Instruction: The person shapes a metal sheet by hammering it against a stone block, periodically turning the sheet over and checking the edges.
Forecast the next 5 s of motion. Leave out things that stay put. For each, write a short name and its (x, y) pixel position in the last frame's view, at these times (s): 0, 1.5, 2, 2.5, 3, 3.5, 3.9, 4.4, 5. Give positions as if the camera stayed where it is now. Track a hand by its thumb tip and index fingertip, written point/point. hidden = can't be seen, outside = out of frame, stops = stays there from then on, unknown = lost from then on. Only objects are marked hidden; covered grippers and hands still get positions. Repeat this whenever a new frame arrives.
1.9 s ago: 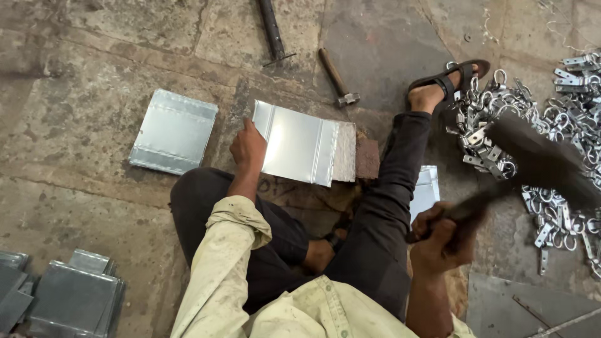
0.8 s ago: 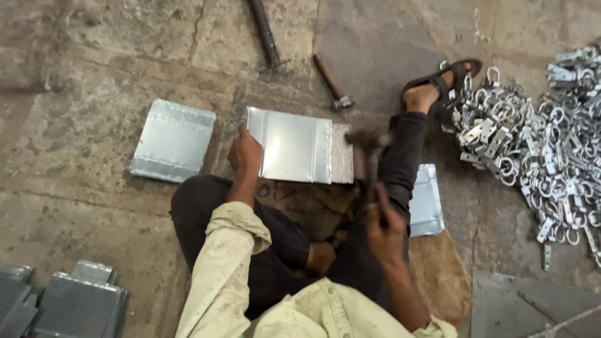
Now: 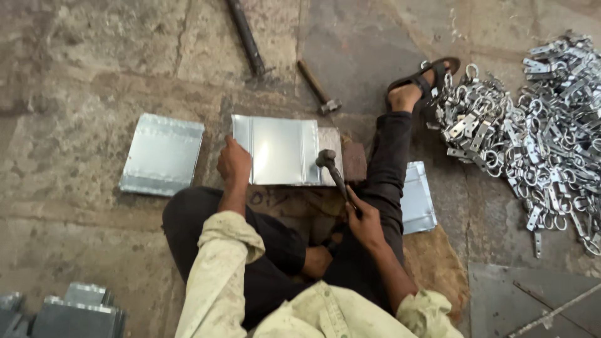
shiny ribbed metal sheet: (276, 150) (303, 163) (307, 167) (278, 167) (267, 137) (271, 137) (272, 136) (273, 139) (273, 141)
hammer with dark handle: (339, 181) (361, 191) (373, 193) (351, 191) (344, 192) (493, 259) (349, 177) (354, 191) (411, 214)
left hand: (237, 141)/(231, 139) (309, 210)/(306, 220) (293, 160)/(274, 120) (255, 153)/(231, 147) (244, 131)/(220, 131) stops
right hand: (347, 204)/(348, 184) (362, 214)/(365, 197) (367, 215)/(375, 200) (349, 218)/(357, 197) (343, 218)/(352, 193) (418, 254)/(406, 234) (350, 215)/(361, 191) (346, 215)/(352, 203) (388, 223)/(387, 205)

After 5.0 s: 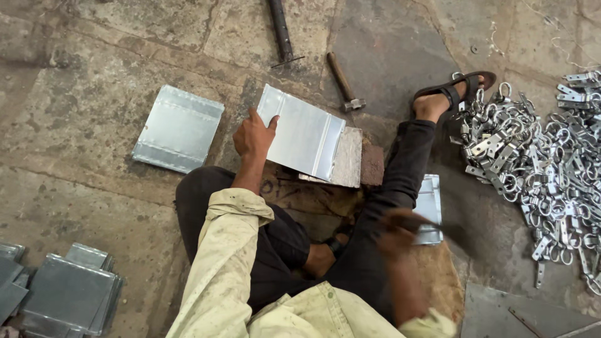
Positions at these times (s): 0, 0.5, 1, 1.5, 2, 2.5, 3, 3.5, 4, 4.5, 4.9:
shiny ribbed metal sheet: (300, 133) (300, 137) (299, 136) (299, 139) (301, 138) (301, 143) stops
hammer with dark handle: (434, 228) (550, 255) (442, 151) (355, 182) (532, 261) (557, 219) (391, 162) (369, 169) (457, 155) (477, 151) (370, 165)
left hand: (277, 118)/(251, 113) (279, 121)/(252, 110) (276, 121)/(251, 114) (277, 123)/(251, 113) (278, 121)/(253, 113) (279, 125)/(255, 119) (278, 124)/(254, 116) (278, 124)/(255, 120) (278, 126)/(253, 124) (286, 142)/(251, 122) (285, 142)/(251, 121)
right hand: (409, 234)/(409, 216) (539, 266)/(500, 223) (431, 201)/(413, 207) (367, 208)/(364, 208) (461, 227)/(438, 197) (526, 232)/(483, 207) (392, 196)/(380, 208) (380, 189)/(374, 193) (425, 181)/(404, 181) (445, 194)/(422, 200) (378, 193)/(371, 205)

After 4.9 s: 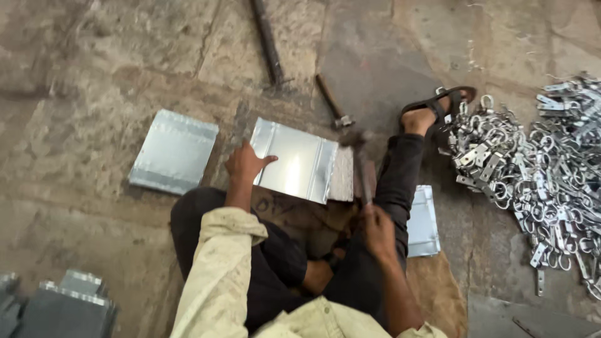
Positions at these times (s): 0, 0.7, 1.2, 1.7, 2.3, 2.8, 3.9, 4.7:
hammer with dark handle: (362, 176) (405, 162) (358, 181) (350, 184) (343, 187) (412, 230) (410, 194) (369, 209)
left hand: (278, 159)/(245, 141) (272, 161)/(243, 146) (268, 163)/(238, 144) (268, 166)/(236, 141) (268, 166)/(238, 142) stops
right hand: (371, 202)/(366, 214) (399, 204)/(390, 215) (366, 208)/(365, 212) (362, 211)/(359, 215) (353, 219)/(353, 225) (385, 247)/(375, 238) (403, 242)/(392, 249) (371, 240)/(364, 251)

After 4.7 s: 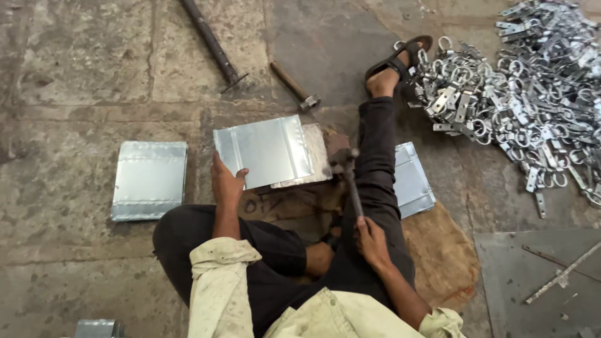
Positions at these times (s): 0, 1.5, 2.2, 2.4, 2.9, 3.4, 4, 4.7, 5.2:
hammer with dark handle: (353, 190) (335, 179) (347, 177) (349, 177) (333, 184) (342, 180) (330, 170) (323, 164) (325, 149)
left hand: (247, 170)/(213, 153) (223, 156)/(228, 159) (231, 170)/(222, 161) (234, 172)/(219, 158) (242, 164)/(212, 157) (247, 165)/(210, 154) (245, 165)/(211, 154) stops
right hand: (362, 219)/(357, 231) (349, 203)/(345, 215) (353, 198)/(347, 212) (354, 201)/(349, 214) (336, 194)/(337, 182) (341, 198)/(344, 175) (335, 192)/(335, 173) (331, 180)/(331, 162) (335, 168)/(333, 152)

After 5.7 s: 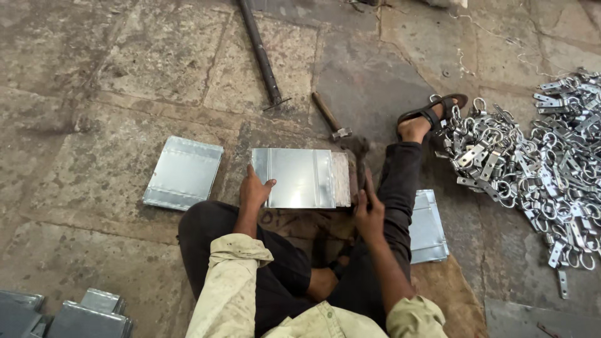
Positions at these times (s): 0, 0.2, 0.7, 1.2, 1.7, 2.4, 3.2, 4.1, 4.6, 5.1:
shiny ribbed metal sheet: (293, 178) (292, 177) (296, 179) (293, 172) (291, 167) (297, 176) (297, 176) (305, 169) (297, 167) (300, 167)
hammer with dark handle: (361, 174) (348, 178) (361, 171) (349, 183) (348, 198) (373, 230) (375, 230) (379, 225) (346, 218) (450, 198)
left hand: (275, 181)/(246, 164) (274, 180)/(245, 164) (275, 181)/(247, 164) (274, 174)/(247, 163) (275, 171)/(249, 161) (296, 185)/(280, 157) (396, 307)/(412, 288) (281, 172)/(265, 167) (282, 172)/(256, 170) (282, 170)/(257, 164)
right hand: (359, 190)/(363, 176) (355, 191)/(355, 180) (359, 185)/(363, 171) (355, 198)/(357, 186) (357, 212)/(359, 200) (374, 231)/(370, 225) (369, 239)/(369, 230) (370, 245)/(371, 255) (347, 247)/(348, 252) (435, 239)/(419, 245)

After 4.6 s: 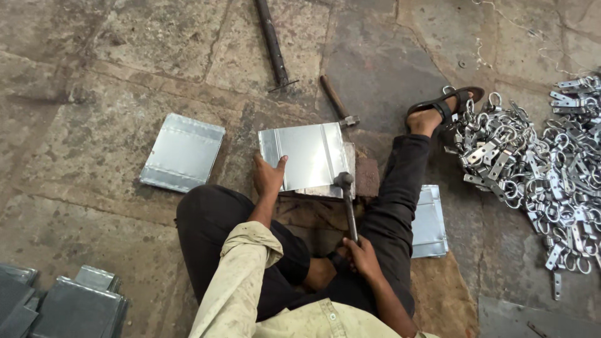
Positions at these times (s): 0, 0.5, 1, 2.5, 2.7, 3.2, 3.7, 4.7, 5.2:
shiny ribbed metal sheet: (303, 157) (307, 157) (306, 158) (308, 160) (307, 160) (309, 167) (309, 165) (316, 167) (311, 165)
hammer with dark handle: (349, 211) (460, 200) (361, 210) (374, 185) (522, 228) (363, 193) (506, 301) (382, 193) (358, 203)
right hand: (348, 240)/(348, 245) (441, 240)/(423, 244) (369, 234)/(366, 246) (379, 228)/(374, 233) (446, 249)/(423, 237) (373, 229)/(361, 235) (441, 271)/(438, 245) (386, 221)/(377, 234) (366, 220)/(363, 225)

